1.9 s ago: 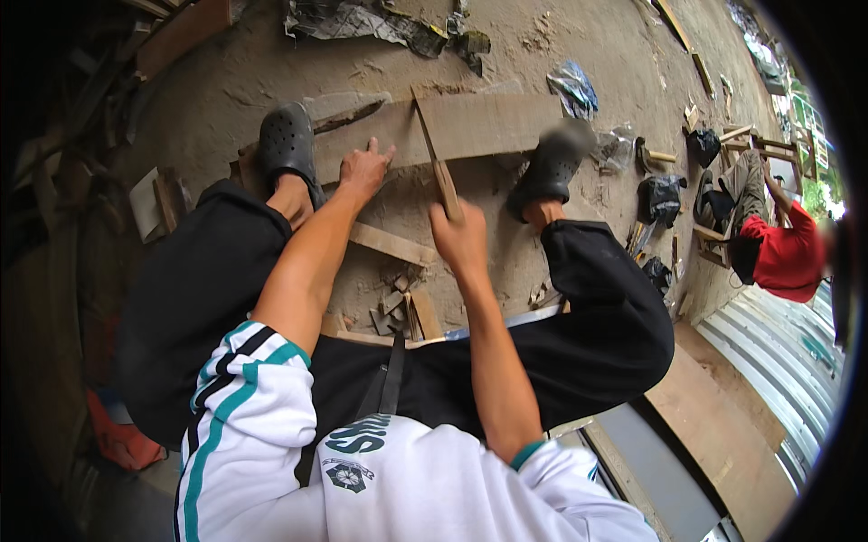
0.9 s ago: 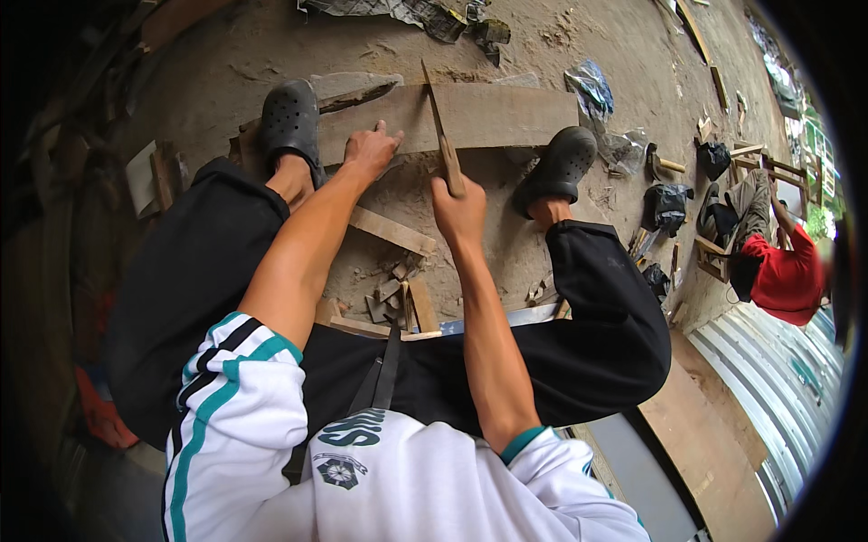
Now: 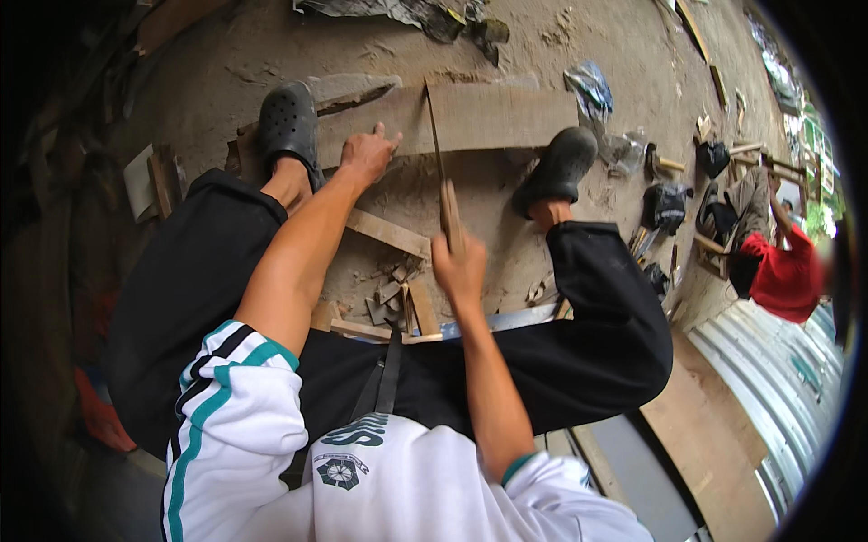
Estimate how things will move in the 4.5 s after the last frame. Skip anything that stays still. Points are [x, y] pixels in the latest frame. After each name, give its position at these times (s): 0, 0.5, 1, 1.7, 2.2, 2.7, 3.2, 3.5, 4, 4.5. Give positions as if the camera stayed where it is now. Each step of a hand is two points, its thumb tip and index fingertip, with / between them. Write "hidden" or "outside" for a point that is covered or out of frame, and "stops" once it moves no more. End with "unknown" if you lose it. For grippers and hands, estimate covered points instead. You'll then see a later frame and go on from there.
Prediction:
hand saw with wooden handle: [442, 176] [440, 144] [437, 196] [435, 188] [449, 192] [605, 219] [599, 212] [586, 211] [566, 210] [559, 198]
left hand: [380, 151]/[398, 135] [378, 153]/[395, 134] [369, 154]/[388, 135] [375, 159]/[390, 138] [384, 152]/[398, 133] [416, 133]/[406, 119] [433, 212]/[456, 189] [450, 140]/[442, 94] [443, 110]/[414, 69] [434, 91]/[409, 55]
right hand: [440, 232]/[443, 242] [435, 198]/[438, 206] [434, 251]/[438, 257] [432, 229]/[435, 235] [446, 247]/[449, 259] [597, 282]/[594, 300] [595, 282]/[591, 300] [588, 277]/[579, 293] [567, 268]/[561, 275] [557, 265]/[554, 254]

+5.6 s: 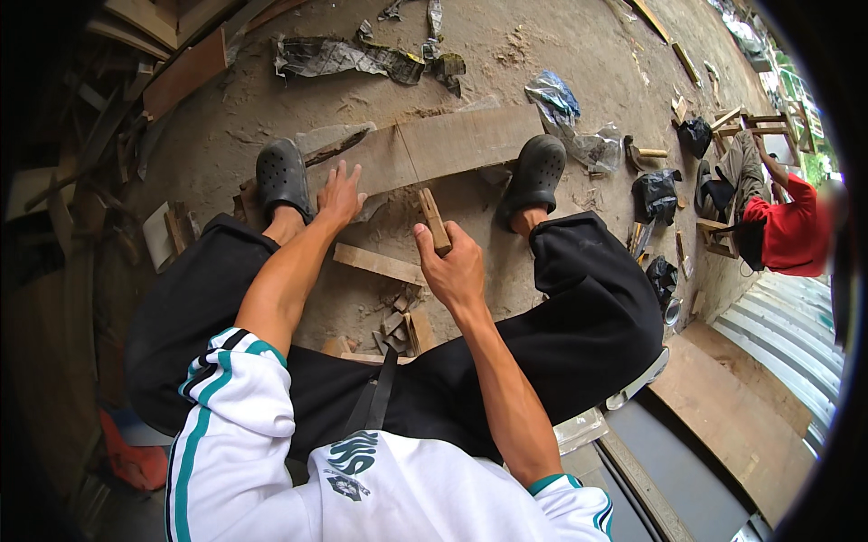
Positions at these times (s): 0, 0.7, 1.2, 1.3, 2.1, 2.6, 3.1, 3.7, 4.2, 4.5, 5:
hand saw with wooden handle: [422, 190] [419, 197] [424, 191] [422, 191] [416, 178] [409, 168] [417, 192] [404, 164] [416, 204] [414, 193] [415, 177]
right hand: [419, 225]/[434, 244] [417, 233]/[432, 254] [426, 231]/[438, 252] [425, 232]/[437, 252] [417, 211]/[429, 232] [417, 204]/[423, 220] [422, 231]/[428, 247] [411, 205]/[417, 219] [418, 251]/[424, 266] [420, 242]/[426, 256] [424, 226]/[427, 237]

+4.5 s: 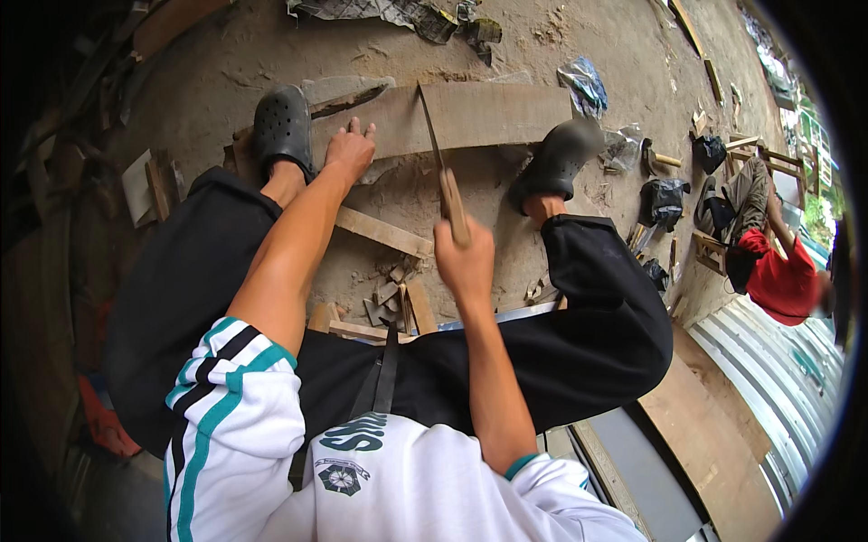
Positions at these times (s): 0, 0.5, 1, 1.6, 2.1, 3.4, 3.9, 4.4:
hand saw with wooden handle: [442, 168] [443, 149] [438, 154] [437, 150] [445, 172] [435, 131] [442, 166] [445, 147]
left hand: [362, 152]/[371, 125] [368, 145]/[377, 121] [361, 149]/[370, 122] [366, 148]/[376, 123] [365, 148]/[374, 123] [368, 156]/[373, 122] [364, 156]/[360, 139] [368, 146]/[367, 141]
right hand: [442, 224]/[445, 238] [445, 204]/[446, 216] [438, 206]/[438, 215] [434, 204]/[434, 213] [444, 221]/[444, 229] [438, 181]/[442, 194] [441, 212]/[446, 225] [446, 194]/[450, 210]

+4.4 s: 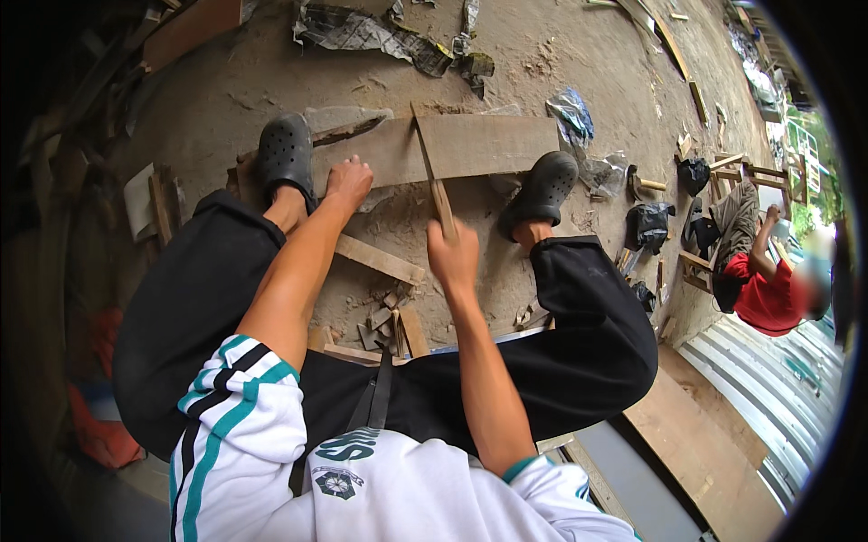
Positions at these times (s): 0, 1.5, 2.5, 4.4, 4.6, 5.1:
hand saw with wooden handle: [434, 178] [437, 166] [432, 165] [438, 224] [429, 203] [432, 195]
left hand: [361, 176]/[360, 171] [358, 183]/[359, 170] [373, 191]/[362, 174] stops
right hand: [435, 223]/[439, 237] [440, 205]/[448, 226] [430, 202]/[436, 220] [428, 229]/[433, 241] [429, 248]/[435, 260] [431, 248]/[435, 261]

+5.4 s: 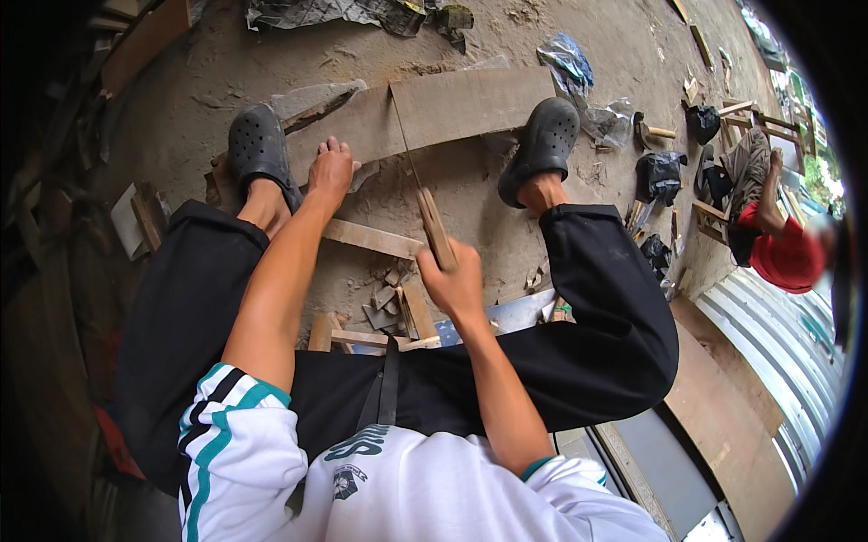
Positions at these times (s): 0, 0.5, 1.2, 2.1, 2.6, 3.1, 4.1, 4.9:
hand saw with wooden handle: [419, 186] [410, 152] [415, 144] [412, 184] [416, 176] [413, 147] [410, 150] [408, 132]
right hand: [420, 235]/[428, 246] [418, 212]/[427, 225] [417, 210]/[422, 218] [413, 233]/[420, 242] [419, 233]/[429, 242] [419, 208]/[428, 219] [418, 219]/[427, 230] [420, 203]/[426, 214]

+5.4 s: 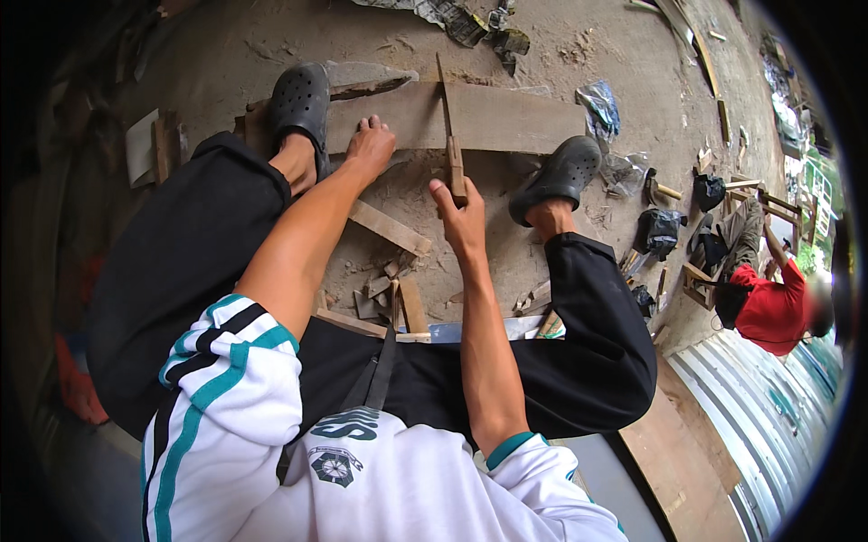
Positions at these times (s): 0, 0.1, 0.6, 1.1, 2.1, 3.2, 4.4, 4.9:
hand saw with wooden handle: [450, 135] [451, 138] [463, 186] [459, 144] [457, 175] [461, 151] [452, 169] [459, 163]
right hand: [442, 179]/[444, 191] [453, 167]/[444, 182] [477, 227]/[458, 252] [469, 192]/[453, 219] [468, 214]/[451, 239] [468, 195]/[452, 222] [463, 210]/[451, 238] [465, 218]/[450, 243]

